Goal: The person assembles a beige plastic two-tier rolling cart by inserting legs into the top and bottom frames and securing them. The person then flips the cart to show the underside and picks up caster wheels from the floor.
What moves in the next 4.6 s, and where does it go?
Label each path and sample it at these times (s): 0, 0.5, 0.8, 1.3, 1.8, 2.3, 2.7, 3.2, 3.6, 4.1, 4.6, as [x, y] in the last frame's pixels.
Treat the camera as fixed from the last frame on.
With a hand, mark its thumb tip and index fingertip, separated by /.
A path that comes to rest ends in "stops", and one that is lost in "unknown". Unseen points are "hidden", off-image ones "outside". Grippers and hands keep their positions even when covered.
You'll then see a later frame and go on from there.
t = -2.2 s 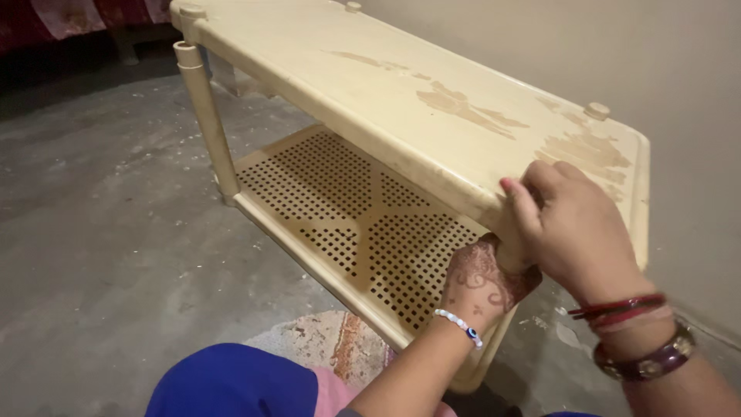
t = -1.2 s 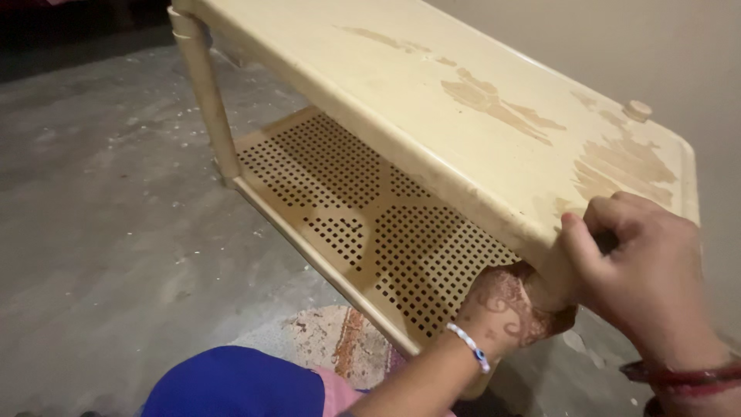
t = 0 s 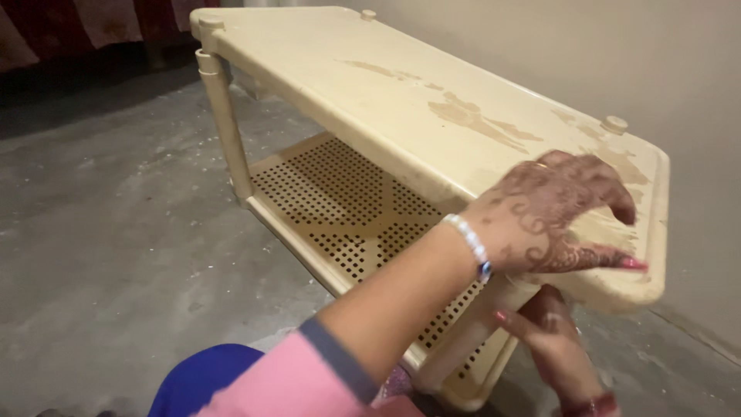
left hand: [634, 276]/[629, 216] [598, 322]/[616, 263] [604, 318]/[612, 249] [509, 220]/[476, 206] [465, 199]/[465, 190] [452, 202]/[454, 202] [397, 152]/[400, 153] [398, 154]/[394, 153] [490, 202]/[498, 198] [504, 241]/[466, 261] [554, 348]/[643, 308]
right hand: [505, 314]/[510, 288] [489, 303]/[504, 274] [500, 303]/[503, 270] [697, 283]/[608, 243] [608, 252]/[592, 237] [598, 261]/[583, 244] [605, 256]/[583, 238] [624, 262]/[604, 244] [659, 291]/[605, 249] [483, 298]/[484, 257] [461, 314]/[465, 283]

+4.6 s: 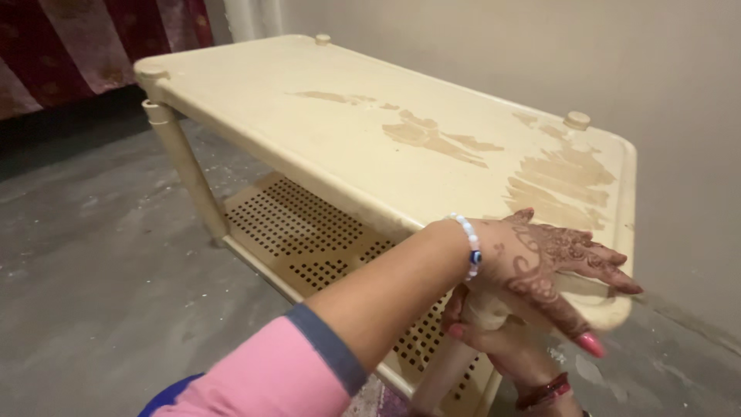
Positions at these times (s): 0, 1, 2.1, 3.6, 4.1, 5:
beige plastic two-tier cart: [382, 180] [382, 176] [378, 171] [368, 186] [388, 183] [433, 162]
left hand: [546, 356]/[631, 303] [599, 317]/[584, 284] [606, 254]/[591, 243] [419, 268]/[363, 247] [386, 254]/[353, 236] [521, 236]/[451, 229]
right hand: [452, 328]/[453, 294] [468, 320]/[479, 289] [494, 345]/[487, 297] [521, 235]/[503, 230] [508, 228]/[506, 236] [548, 182]/[542, 171]

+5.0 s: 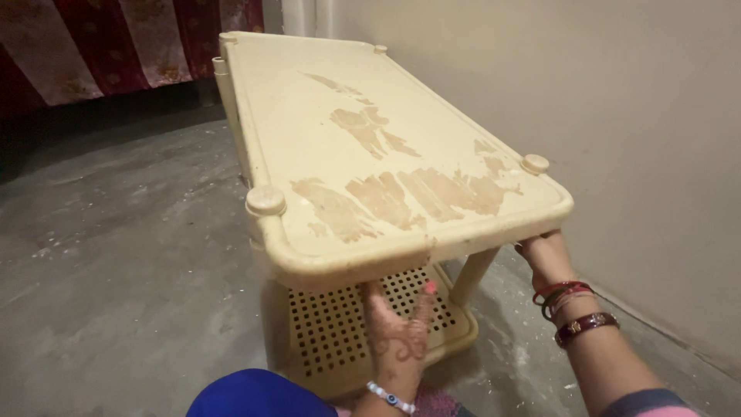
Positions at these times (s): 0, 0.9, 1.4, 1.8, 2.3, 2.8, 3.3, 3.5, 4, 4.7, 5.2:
beige plastic two-tier cart: [370, 185] [423, 221] [368, 225] [363, 219] [334, 217] [324, 217] [324, 224] [321, 219] [336, 223] [317, 228] [248, 216]
left hand: [438, 284]/[370, 263] [440, 325]/[459, 317] [386, 341]/[373, 309] [472, 297]/[486, 281] [422, 299]/[441, 290] [409, 301]/[428, 288] [433, 311]/[447, 304] [460, 372]/[465, 373] [543, 355]/[526, 336] [403, 355]/[448, 322] [265, 259]/[277, 247]
right hand: [514, 222]/[515, 208] [579, 295]/[599, 269] [508, 303]/[520, 277] [503, 294]/[513, 268] [473, 296]/[482, 269] [471, 283]/[486, 251] [522, 268]/[509, 248] [500, 278]/[501, 251] [521, 269]/[503, 254] [485, 270]/[477, 249] [368, 290]/[372, 238]

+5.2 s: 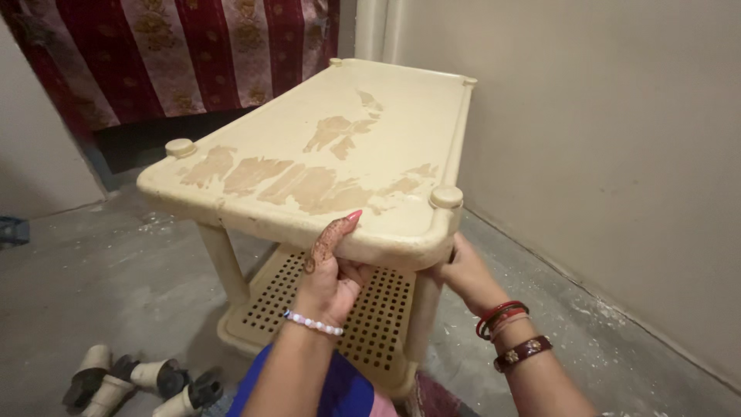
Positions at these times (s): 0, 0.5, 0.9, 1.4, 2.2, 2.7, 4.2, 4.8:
beige plastic two-tier cart: [336, 191] [302, 179] [268, 186] [283, 179] [271, 163] [275, 161] [264, 159] [261, 159]
left hand: [349, 218]/[355, 214] [248, 188]/[264, 186] [284, 228]/[274, 220] [275, 226]/[267, 225] [299, 204]/[291, 173] [293, 213]/[294, 181] [290, 210]/[292, 180] [302, 206]/[304, 171]
right hand: [416, 260]/[422, 223] [323, 260]/[337, 236] [321, 267]/[317, 257] [307, 263]/[310, 250] [270, 245]/[270, 226] [252, 237]/[259, 215] [261, 246]/[272, 214] [261, 250]/[255, 236]

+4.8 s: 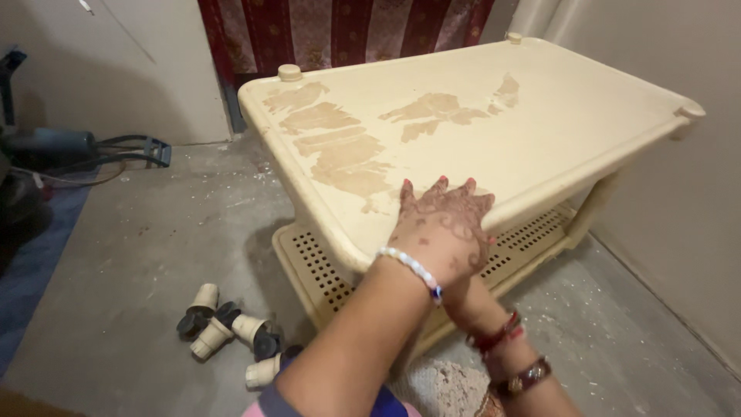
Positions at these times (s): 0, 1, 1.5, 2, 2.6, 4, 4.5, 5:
beige plastic two-tier cart: [440, 162] [440, 160] [432, 162] [436, 158] [439, 166] [537, 205] [528, 206] [486, 170]
left hand: [489, 242]/[494, 192] [475, 258]/[494, 201] [491, 261]/[488, 200] [468, 257]/[486, 203] [464, 271]/[485, 215] [467, 275]/[507, 250] [440, 258]/[455, 195] [406, 198]/[429, 165]
right hand: [409, 270]/[401, 247] [414, 263]/[419, 235] [419, 287]/[407, 255] [421, 255]/[421, 234] [580, 176]/[561, 188] [700, 254]/[663, 250] [655, 239]/[622, 240] [578, 258]/[557, 257]

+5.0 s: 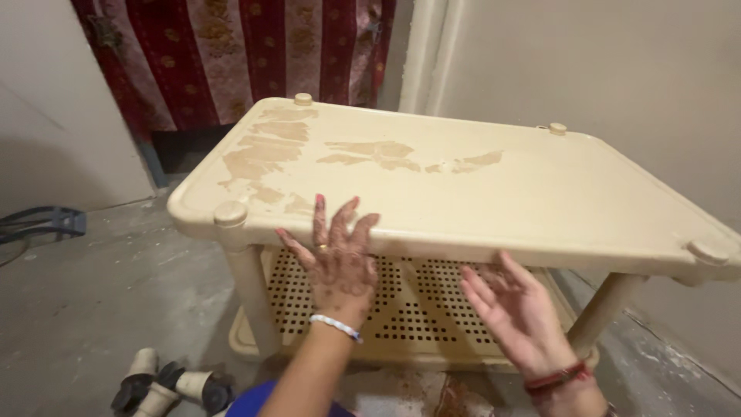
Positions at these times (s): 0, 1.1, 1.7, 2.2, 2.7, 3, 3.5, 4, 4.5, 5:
beige plastic two-tier cart: [417, 208] [489, 228] [482, 229] [505, 228] [508, 229] [513, 229] [531, 230] [509, 229] [515, 229] [505, 228]
left hand: [360, 254]/[372, 220] [572, 326]/[524, 287] [643, 292]/[629, 289] [656, 270]/[647, 266] [651, 267]/[644, 264] [654, 271]/[649, 267] outside/[736, 297] [739, 304]/[719, 259] outside/[738, 247] [725, 288]/[723, 243]
right hand: [508, 260]/[492, 262] [578, 309]/[558, 293] [629, 308]/[626, 288] [627, 313]/[637, 292] [635, 324]/[647, 296] [642, 314]/[649, 292] [677, 291]/[623, 279] [652, 296]/[657, 275] [648, 302]/[642, 279] [641, 304]/[664, 280]

